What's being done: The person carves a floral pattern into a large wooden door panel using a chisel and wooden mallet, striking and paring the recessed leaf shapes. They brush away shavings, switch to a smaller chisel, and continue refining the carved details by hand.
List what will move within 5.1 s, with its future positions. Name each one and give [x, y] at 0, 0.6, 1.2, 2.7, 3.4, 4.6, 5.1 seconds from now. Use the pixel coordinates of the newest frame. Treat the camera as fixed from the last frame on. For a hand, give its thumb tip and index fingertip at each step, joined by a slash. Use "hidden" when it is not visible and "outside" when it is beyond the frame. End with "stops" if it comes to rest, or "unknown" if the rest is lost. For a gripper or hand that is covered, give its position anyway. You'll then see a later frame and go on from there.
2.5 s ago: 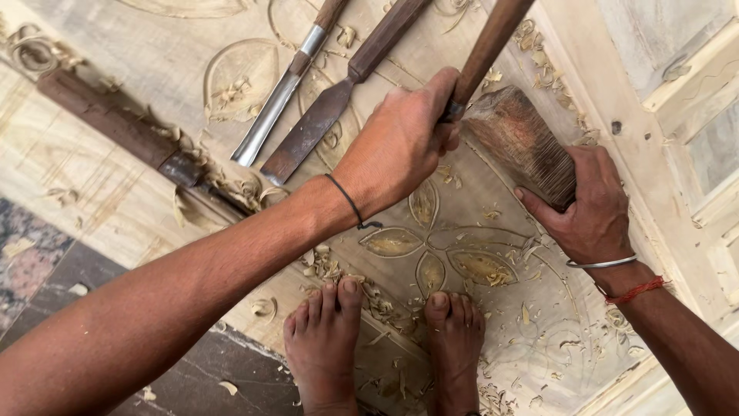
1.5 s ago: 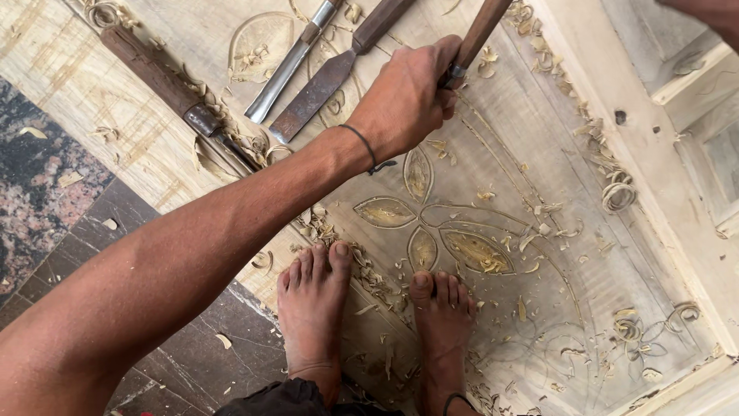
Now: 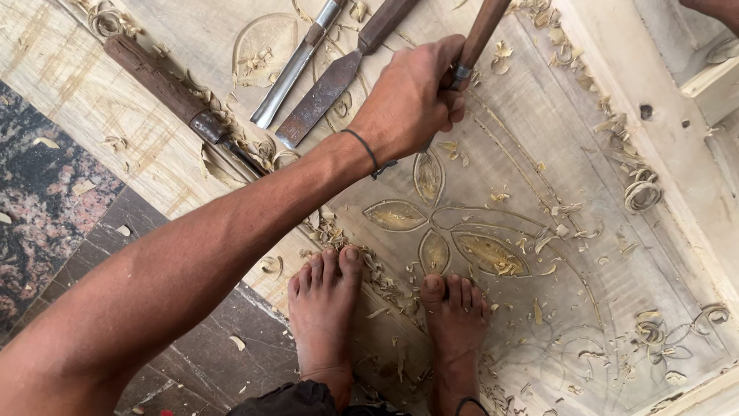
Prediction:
narrow wooden-handled chisel: [472, 50] [476, 59] [474, 60] [476, 59] [469, 64] [443, 74] [434, 85]
left hand: [443, 87]/[448, 86] [457, 98]/[454, 93] [452, 103]/[450, 102] [461, 92]/[455, 96] [448, 101]/[453, 105] [436, 120]/[434, 117] [436, 126]/[434, 124]

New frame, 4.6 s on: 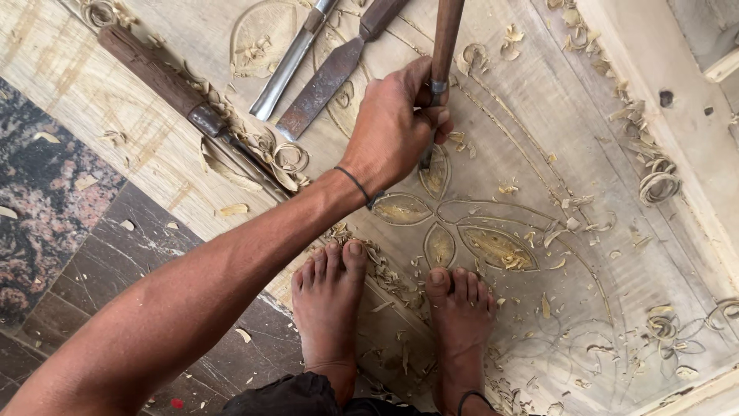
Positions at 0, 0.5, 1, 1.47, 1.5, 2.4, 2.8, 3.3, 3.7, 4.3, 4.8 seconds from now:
narrow wooden-handled chisel: [442, 61] [433, 73] [431, 75] [412, 79] [412, 79] [389, 94] [384, 104] [375, 110] [353, 127] [355, 129] [343, 144]
wooden block mallet: hidden hidden hidden hidden hidden hidden hidden hidden [343, 22] [316, 11] [311, 52]
left hand: [435, 109]/[433, 107] [435, 116]/[433, 114] [432, 119]/[431, 114] [428, 125]/[423, 119] [428, 124]/[424, 118] [419, 139]/[411, 139] [415, 140]/[408, 139] [412, 148]/[406, 142] [406, 158]/[398, 154] [406, 157]/[402, 153] [401, 163]/[395, 158]
right hand: [432, 281]/[456, 272] [433, 281]/[457, 273] [431, 281]/[456, 275] [433, 279]/[455, 276] [434, 279]/[455, 277] [431, 282]/[455, 276] [429, 285]/[450, 278] [430, 287]/[442, 283] [425, 284]/[451, 275] stops

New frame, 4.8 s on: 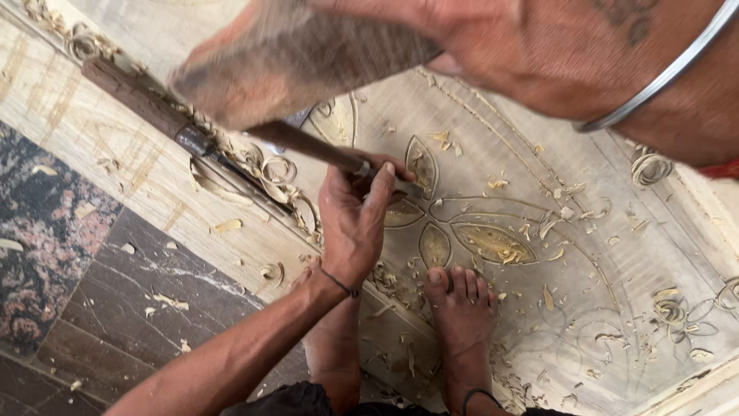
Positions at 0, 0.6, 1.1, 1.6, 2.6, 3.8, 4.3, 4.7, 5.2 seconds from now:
narrow wooden-handled chisel: [328, 154] [308, 115] [378, 57] [403, 55] [430, 43] [434, 45] [423, 50] [427, 54] [432, 53]
wooden block mallet: [294, 64] [493, 23] outside outside hidden hidden hidden hidden hidden
left hand: [387, 168]/[381, 163] [373, 124]/[372, 122] [417, 97]/[414, 95] [437, 93]/[433, 97] [445, 84]/[440, 79] [446, 88]/[443, 83] [443, 91]/[440, 83] [445, 96]/[441, 91] [450, 99]/[445, 92]
right hand: [431, 282]/[456, 269] [436, 273]/[457, 267] [450, 270]/[472, 261] [460, 273]/[480, 268] [459, 275]/[482, 271] [461, 276]/[476, 278] [459, 276]/[473, 276] stops

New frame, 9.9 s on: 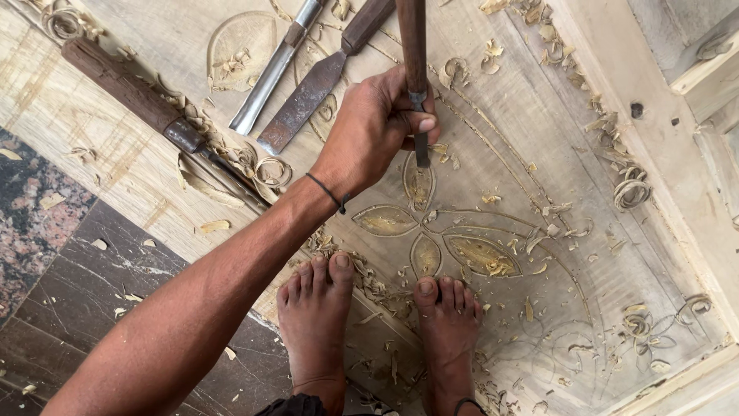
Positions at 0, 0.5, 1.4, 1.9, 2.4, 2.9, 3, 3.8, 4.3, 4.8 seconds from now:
narrow wooden-handled chisel: [416, 72] [419, 70] [439, 67] [440, 79] [442, 76] [434, 74] [431, 74] [448, 83] [430, 76] [436, 85]
left hand: [430, 114]/[427, 113] [433, 116]/[430, 106] [447, 116]/[440, 112] [446, 124]/[442, 121] [448, 126]/[443, 121] [441, 120]/[437, 116] [439, 120]/[435, 113] [450, 134]/[444, 127] [441, 120]/[440, 115] [445, 131]/[442, 122]

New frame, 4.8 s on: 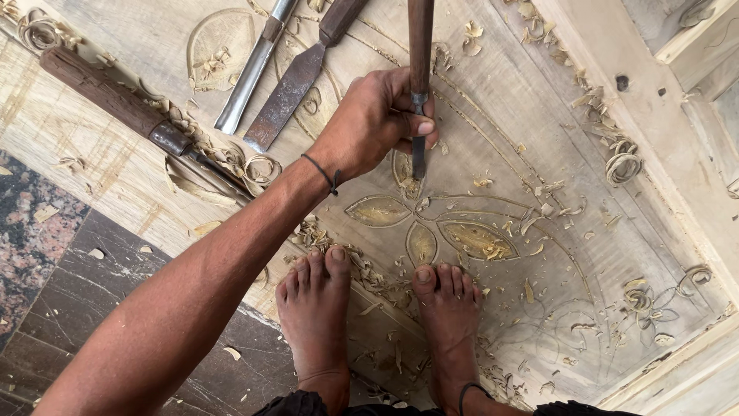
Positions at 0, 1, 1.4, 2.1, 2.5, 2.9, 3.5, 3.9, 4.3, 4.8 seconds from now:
narrow wooden-handled chisel: [419, 74] [432, 79] [466, 82] [400, 39] [429, 51] [412, 51] [408, 56] [408, 56] [409, 60] [407, 53]
left hand: [431, 120]/[428, 111] [436, 129]/[433, 122] [453, 127]/[447, 127] [414, 77]/[403, 76] [429, 92]/[421, 85] [416, 92]/[410, 91] [416, 94]/[410, 94] [416, 98]/[411, 97] [414, 103]/[407, 106] [415, 95]/[407, 96]

